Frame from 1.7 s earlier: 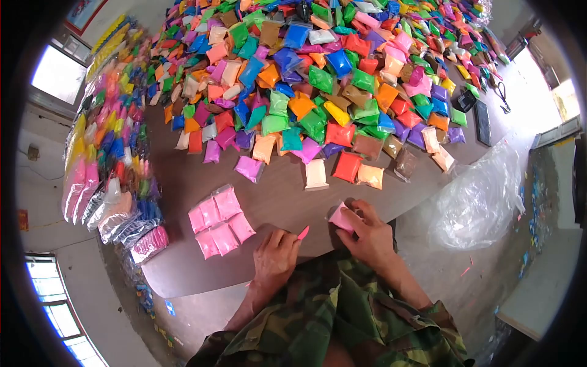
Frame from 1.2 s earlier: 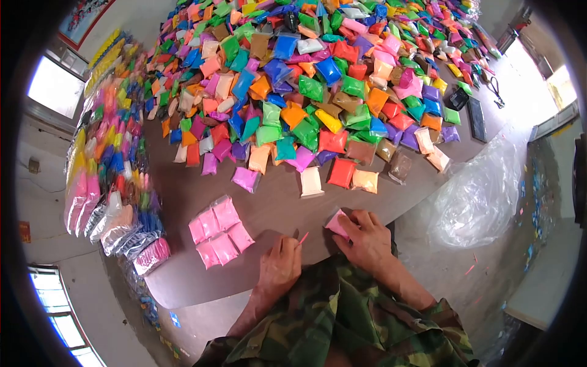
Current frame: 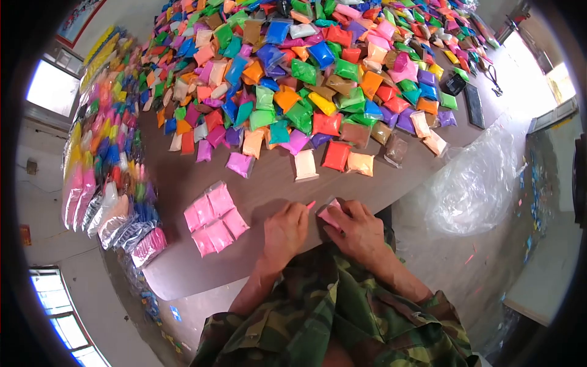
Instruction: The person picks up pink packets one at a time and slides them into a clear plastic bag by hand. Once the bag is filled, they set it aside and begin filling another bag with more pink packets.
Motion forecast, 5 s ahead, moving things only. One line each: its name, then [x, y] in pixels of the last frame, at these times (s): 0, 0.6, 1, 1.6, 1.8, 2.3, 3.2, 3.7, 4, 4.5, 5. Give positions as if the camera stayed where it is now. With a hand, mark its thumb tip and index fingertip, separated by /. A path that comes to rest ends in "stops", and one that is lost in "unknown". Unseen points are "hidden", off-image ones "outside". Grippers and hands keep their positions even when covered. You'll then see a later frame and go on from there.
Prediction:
pink clay packet: [331, 215] [328, 219] [328, 219] [320, 213] stops
pink plastic knife: [309, 206] [315, 208] [315, 212] [301, 209] [309, 216] hidden hidden [295, 221] [293, 221] [290, 222] [286, 224]
left hand: [305, 212]/[302, 212] [311, 213]/[308, 214] [311, 216]/[310, 215] [297, 216]/[294, 211] [308, 223]/[306, 220] [310, 224]/[308, 223] [306, 227]/[304, 226] [294, 227]/[292, 227] [306, 232]/[303, 231] [289, 228]/[286, 228] [286, 229]/[281, 229]
right hand: [330, 230]/[331, 211] [333, 228]/[333, 211] [329, 228]/[334, 210] [327, 223]/[333, 212] [326, 220]/[326, 210] [323, 224]/[325, 217] [321, 226]/[326, 220] [321, 226]/[325, 220] [324, 232]/[319, 221] [325, 236]/[320, 222] [318, 244]/[312, 221]

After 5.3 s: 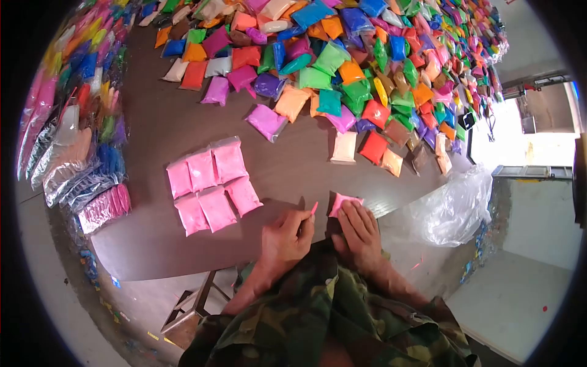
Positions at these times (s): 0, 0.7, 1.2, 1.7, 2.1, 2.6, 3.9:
pink clay packet: [345, 205] [347, 207] [348, 208] [350, 208] [343, 207] [348, 209] [350, 224]
left hand: [310, 215]/[307, 213] [310, 217]/[306, 214] [312, 216]/[309, 214] [309, 216]/[306, 214] [311, 216]/[309, 213] [317, 216]/[314, 213] [342, 234]/[336, 226]
right hand: [337, 232]/[340, 208] [350, 235]/[354, 210] [347, 235]/[350, 213] [351, 231]/[355, 210] [342, 235]/[345, 213] [350, 223]/[353, 207] [358, 228]/[351, 218]

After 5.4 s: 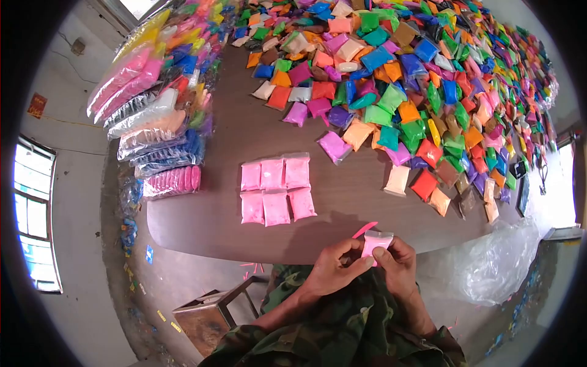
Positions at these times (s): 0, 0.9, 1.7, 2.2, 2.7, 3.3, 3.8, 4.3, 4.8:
pink clay packet: [376, 246] [363, 249] [366, 254] [360, 250] [360, 250] [356, 251] [354, 255] [350, 245] [348, 244]
left hand: [368, 257]/[365, 253] [357, 250]/[353, 251] [364, 256]/[361, 256] [355, 253]/[351, 250] [357, 255]/[355, 249] [353, 252]/[350, 251] [352, 256]/[349, 253] [344, 255]/[338, 252] [344, 256]/[341, 253]
right hand: [377, 250]/[374, 244] [367, 252]/[362, 243] [374, 247]/[368, 248] [366, 255]/[362, 250] [365, 252]/[362, 246] [363, 256]/[360, 248] [358, 259]/[358, 252] [356, 253]/[354, 245] [354, 250]/[354, 246]

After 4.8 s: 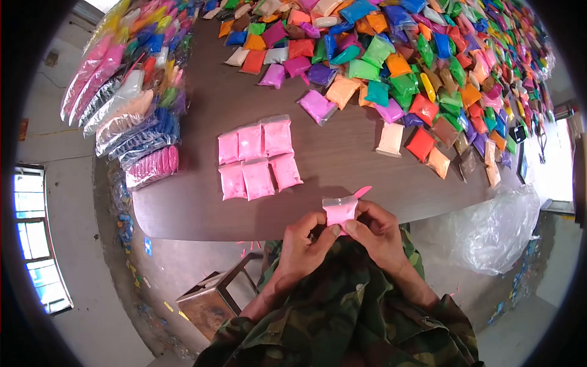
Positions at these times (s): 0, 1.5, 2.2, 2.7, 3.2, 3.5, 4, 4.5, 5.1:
pink clay packet: [340, 214] [304, 182] [281, 173] stops
left hand: [336, 227]/[333, 224] [284, 221]/[281, 214] [282, 219]/[280, 216] [286, 220]/[281, 215] [284, 215]/[285, 209] [297, 207]/[296, 201] [353, 207]/[347, 200] [386, 211]/[381, 204] [392, 215]/[389, 210]
right hand: [347, 220]/[347, 215] [308, 181]/[314, 175] [282, 174]/[295, 162] [314, 168]/[320, 167] [496, 212]/[495, 204] [494, 238]/[496, 235] [484, 227]/[487, 225] [500, 223]/[508, 222] [525, 220]/[525, 218]

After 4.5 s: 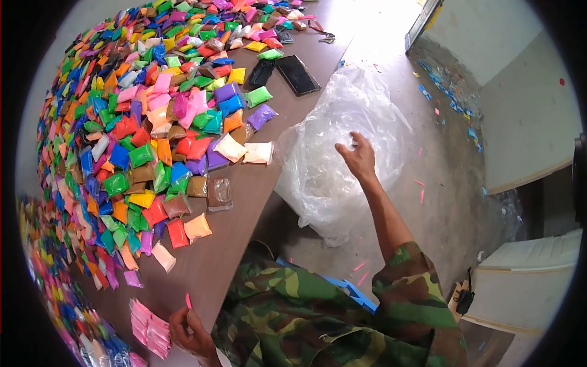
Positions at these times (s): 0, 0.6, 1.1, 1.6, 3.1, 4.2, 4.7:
long clear plastic bag: hidden [384, 108] [376, 104] [439, 76] [201, 246] [178, 280] [164, 289]
left hand: [186, 313]/[183, 309] [195, 308]/[193, 306] [194, 305]/[192, 303] [200, 298]/[194, 296] [151, 269]/[143, 249] [145, 304]/[135, 292] [142, 307]/[137, 297]
right hand: [344, 145]/[352, 130] [355, 112]/[355, 110] [381, 96]/[380, 92] [458, 76]/[459, 66] [355, 134]/[369, 126] [344, 145]/[356, 139] [203, 297]/[190, 248]

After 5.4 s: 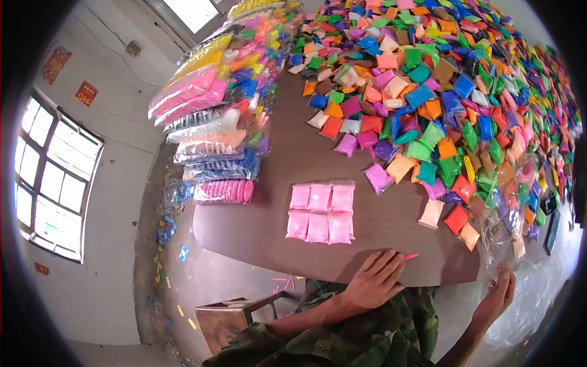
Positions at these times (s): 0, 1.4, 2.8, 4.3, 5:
pink plastic knife: [408, 258] [462, 254] stops
long clear plastic bag: [503, 218] [414, 228] [417, 233] [434, 253] [432, 253]
left hand: [400, 289]/[400, 264] [407, 256]/[409, 251] [388, 246]/[396, 250] [409, 288]/[419, 267] [408, 308]/[419, 289]
right hand: [506, 274]/[505, 263] [403, 292]/[415, 280] [430, 283]/[433, 273] [453, 259]/[467, 233] [452, 235]/[455, 217]

